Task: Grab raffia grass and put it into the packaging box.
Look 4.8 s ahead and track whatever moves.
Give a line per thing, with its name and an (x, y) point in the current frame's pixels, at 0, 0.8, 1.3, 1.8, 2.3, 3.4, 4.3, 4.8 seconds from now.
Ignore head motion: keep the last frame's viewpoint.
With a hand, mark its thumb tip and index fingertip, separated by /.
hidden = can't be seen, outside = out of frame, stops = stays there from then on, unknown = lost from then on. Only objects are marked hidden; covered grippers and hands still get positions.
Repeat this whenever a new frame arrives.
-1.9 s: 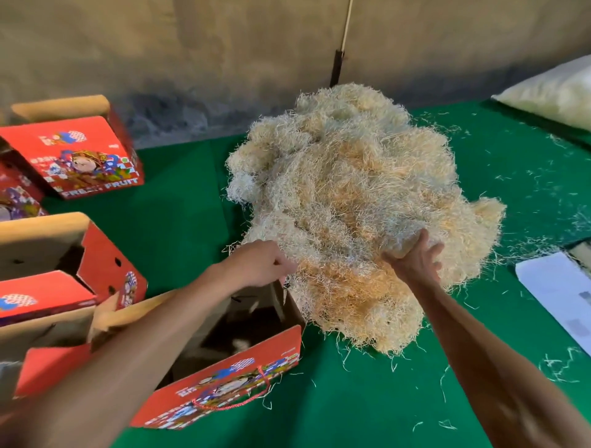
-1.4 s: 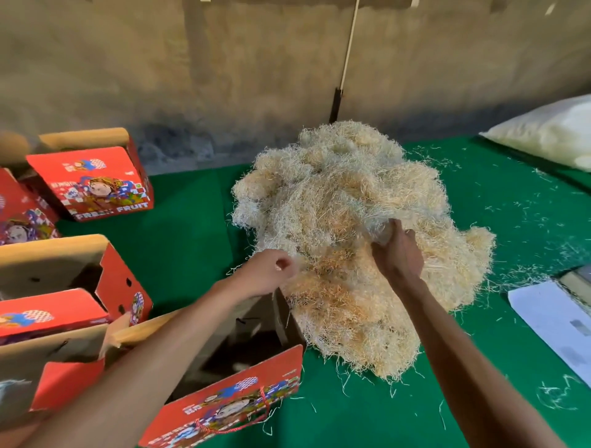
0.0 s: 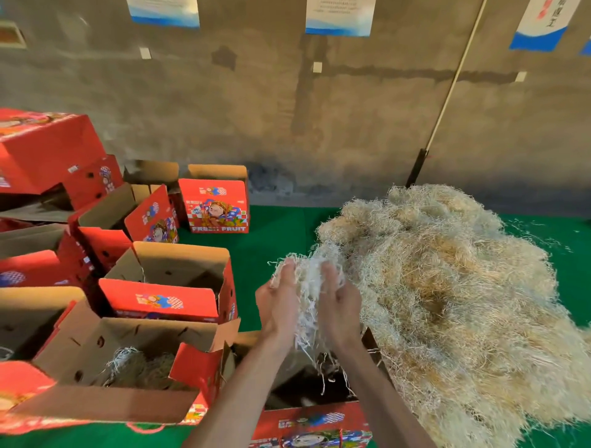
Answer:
clump of pale raffia grass: (307, 294) (301, 294) (302, 283) (300, 284) (292, 280) (302, 305) (296, 315) (299, 293)
left hand: (290, 259)/(288, 275) (258, 252)/(259, 273) (284, 278)/(268, 278) (288, 258)/(292, 263) (248, 255)/(265, 254) (302, 268)/(284, 268) (288, 255)/(290, 261) (238, 264)/(241, 262)
right hand: (332, 263)/(320, 299) (358, 251)/(347, 290) (334, 258)/(324, 256) (311, 258)/(307, 268) (353, 255)/(336, 270) (319, 261)/(305, 273) (321, 260)/(313, 275) (377, 254)/(364, 288)

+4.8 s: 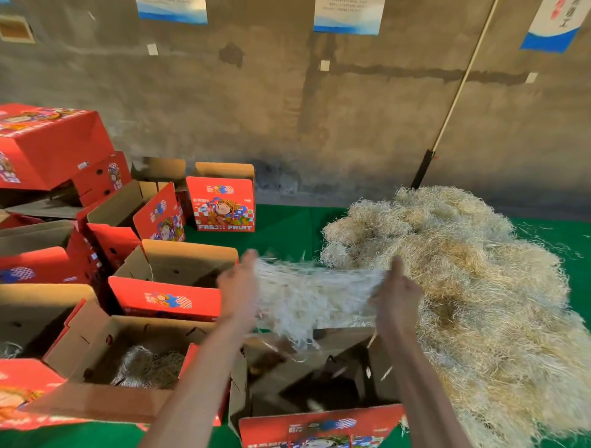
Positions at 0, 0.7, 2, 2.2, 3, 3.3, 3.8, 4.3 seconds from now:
clump of pale raffia grass: (312, 296) (310, 300) (308, 321) (310, 328) (324, 336) (317, 349) stops
left hand: (249, 265)/(252, 263) (294, 265)/(287, 263) (267, 273)/(275, 275) (276, 274)/(297, 282) (290, 281)/(303, 287) (306, 293)/(309, 295) (300, 301)/(298, 298) (321, 303)/(319, 316)
right hand: (392, 258)/(379, 292) (333, 266)/(328, 279) (359, 281)/(344, 291) (368, 284)/(352, 277) (350, 278)/(354, 287) (319, 302)/(347, 289) (319, 320)/(347, 298) (319, 311)/(325, 296)

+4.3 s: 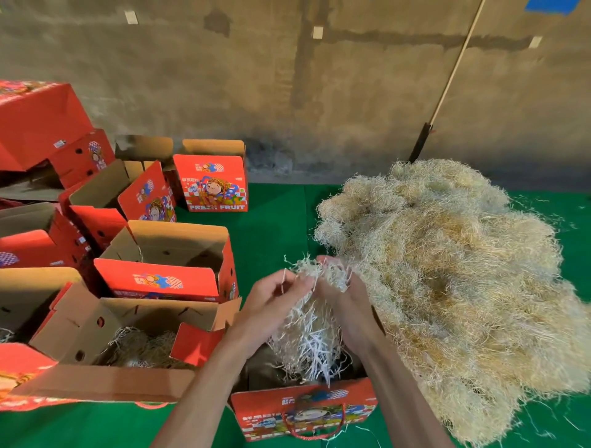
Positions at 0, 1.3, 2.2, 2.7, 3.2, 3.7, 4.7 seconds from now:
clump of pale raffia grass: (310, 323) (301, 306) (308, 378) (315, 367) (313, 377) (311, 385) (310, 397)
left hand: (311, 277)/(310, 291) (300, 279)/(302, 271) (280, 386)/(275, 372) (279, 387)/(284, 364) unknown
right hand: (310, 286)/(317, 271) (324, 283)/(319, 281) (349, 356)/(361, 373) (355, 346)/(349, 343) unknown

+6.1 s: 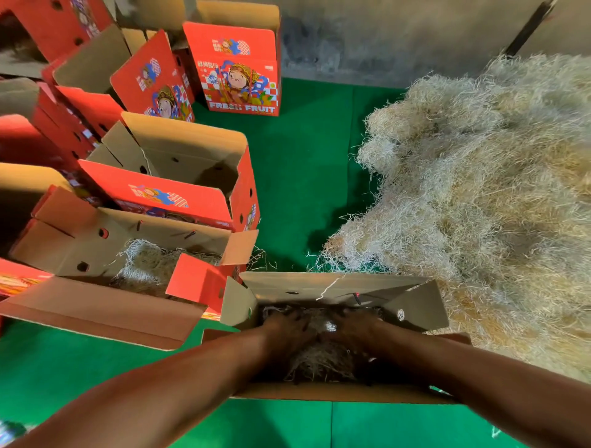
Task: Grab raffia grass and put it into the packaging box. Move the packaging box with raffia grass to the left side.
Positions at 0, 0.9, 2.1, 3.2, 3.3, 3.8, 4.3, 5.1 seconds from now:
red fruit packaging box: (332, 340) (332, 340) (332, 340) (332, 340) (332, 340) (332, 340) (341, 342) (249, 359)
clump of pale raffia grass: (320, 349) (315, 352) (319, 353) (325, 348) (325, 348) (325, 348) (325, 348) (260, 429)
left hand: (295, 359)/(318, 324) (282, 358)/(297, 344) (309, 339)/(310, 330) (326, 327)/(326, 317) (340, 320)/(336, 316) (285, 299)/(295, 269) (295, 291)/(295, 290) (247, 379)/(263, 363)
right hand: (349, 354)/(315, 331) (350, 364)/(325, 336) (347, 342)/(350, 340) (352, 322)/(352, 318) (354, 316)/(353, 314) (435, 308)/(453, 277) (433, 339)/(441, 358) (348, 411)/(349, 427)

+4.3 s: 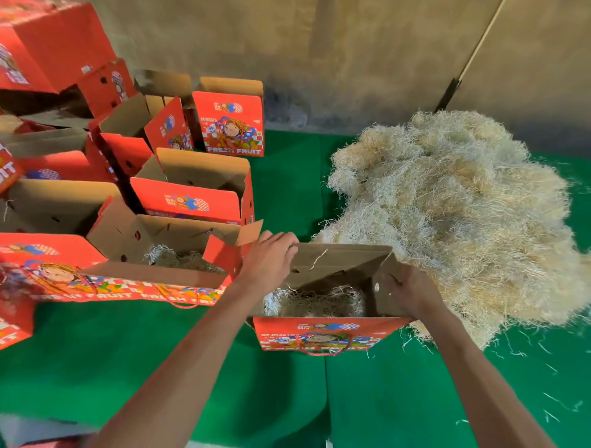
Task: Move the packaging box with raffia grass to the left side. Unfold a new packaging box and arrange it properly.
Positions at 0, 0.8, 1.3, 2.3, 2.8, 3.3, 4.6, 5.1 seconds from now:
red fruit packaging box: (328, 303) (256, 347) (150, 330) (104, 292) stops
clump of pale raffia grass: (314, 303) (275, 344) (144, 319) (77, 303) stops
red fruit packaging box: (148, 131) (148, 131) (148, 131) (148, 131) (148, 131) (148, 131) (239, 97) (353, 184)
left hand: (295, 247)/(294, 249) (269, 298)/(278, 289) (237, 296)/(251, 292) (261, 244)/(272, 229) (288, 182)/(294, 171) (177, 129)/(182, 123) (224, 95)/(226, 103) (314, 161)/(307, 173)
right hand: (386, 275)/(392, 284) (335, 317)/(338, 331) (232, 312)/(236, 323) (245, 272)/(243, 282) (295, 189)/(288, 196) (187, 121)/(185, 123) (264, 79)/(264, 96) (442, 127)/(421, 142)

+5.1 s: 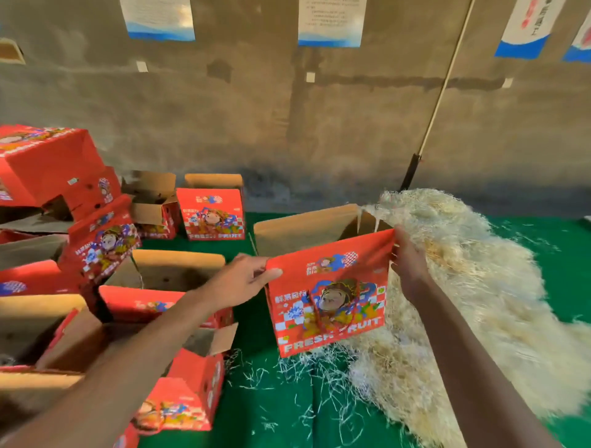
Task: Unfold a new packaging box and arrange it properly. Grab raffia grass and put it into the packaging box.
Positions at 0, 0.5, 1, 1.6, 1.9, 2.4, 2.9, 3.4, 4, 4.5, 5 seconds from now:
red fruit packaging box: (325, 282) (330, 382) (287, 424) (301, 390) stops
clump of pale raffia grass: hidden hidden (326, 329) (326, 329) (324, 323) (317, 293) (257, 224) (244, 233) (292, 240) (285, 259) (284, 253)
left hand: (281, 269)/(276, 279) (271, 392)/(278, 380) (290, 431)/(290, 424) (326, 310)/(324, 285) (308, 331)/(307, 319) (289, 287)/(285, 287) (238, 220)/(272, 233) (228, 230)/(242, 235) (281, 273)/(281, 277) (238, 248)/(252, 247) (275, 270)/(283, 273)
right hand: (397, 227)/(382, 238) (398, 343)/(392, 343) (379, 414)/(368, 404) (324, 330)/(335, 295) (323, 337)/(334, 302) (324, 274)/(326, 264) (281, 185)/(304, 192) (337, 220)/(332, 234) (330, 241)/(325, 234) (334, 236)/(328, 241) (318, 257)/(311, 247)

